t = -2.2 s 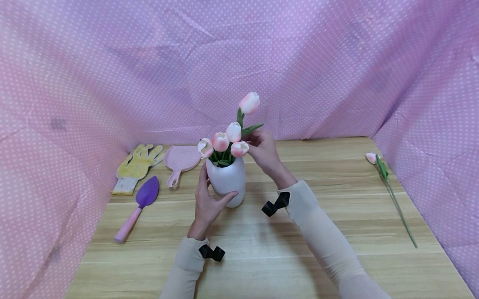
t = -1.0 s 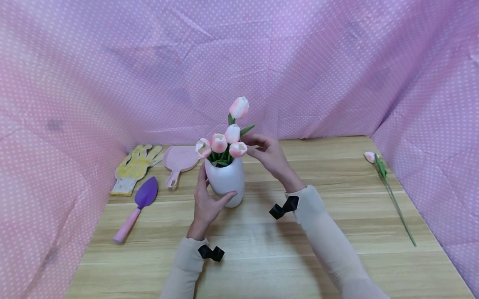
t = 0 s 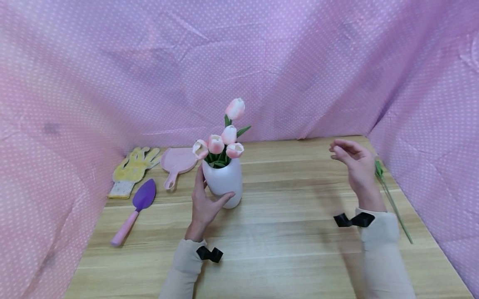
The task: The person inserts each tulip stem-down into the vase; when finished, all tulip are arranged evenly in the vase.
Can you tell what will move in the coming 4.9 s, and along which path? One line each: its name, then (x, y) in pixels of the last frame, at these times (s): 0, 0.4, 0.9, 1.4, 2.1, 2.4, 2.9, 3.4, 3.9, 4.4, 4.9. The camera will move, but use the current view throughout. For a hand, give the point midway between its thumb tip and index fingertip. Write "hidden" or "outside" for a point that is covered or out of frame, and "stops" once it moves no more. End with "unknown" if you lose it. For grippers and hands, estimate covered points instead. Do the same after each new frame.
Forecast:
pink tulip with green stem: (385, 185) (385, 185) (385, 185) (385, 185) (385, 184) (384, 184) (383, 183) (382, 180) (381, 168) (382, 156) (372, 143)
right hand: (335, 144) (369, 153) (395, 169) (384, 176) (385, 181) (386, 185) (386, 185) (385, 183) (380, 170) (383, 154) (373, 145)

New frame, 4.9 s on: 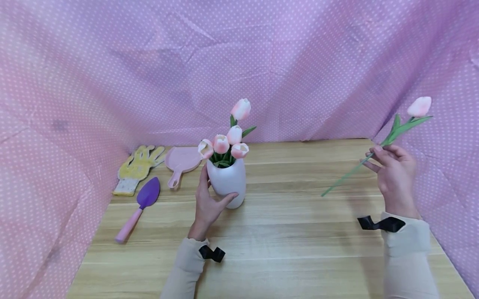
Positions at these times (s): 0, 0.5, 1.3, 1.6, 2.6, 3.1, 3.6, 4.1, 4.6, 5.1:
pink tulip with green stem: (380, 146) (368, 140) (333, 134) (317, 135) (287, 137) (276, 133) (261, 141) (257, 142) (258, 141) (251, 141)
right hand: (380, 148) (364, 138) (329, 131) (313, 131) (280, 135) (266, 134) (252, 142) (251, 143) (263, 132) (251, 137)

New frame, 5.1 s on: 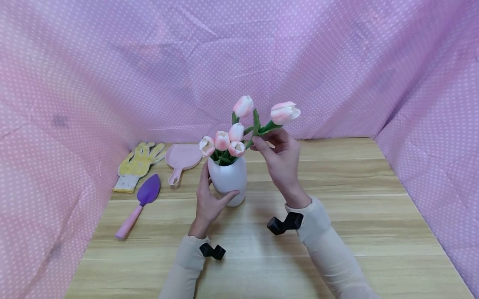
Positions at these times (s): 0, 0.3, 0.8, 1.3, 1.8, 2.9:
pink tulip with green stem: (254, 140) (252, 140) (250, 142) (249, 146) (248, 146) (235, 154)
right hand: (253, 135) (252, 137) (250, 140) (249, 147) (241, 146) (232, 149)

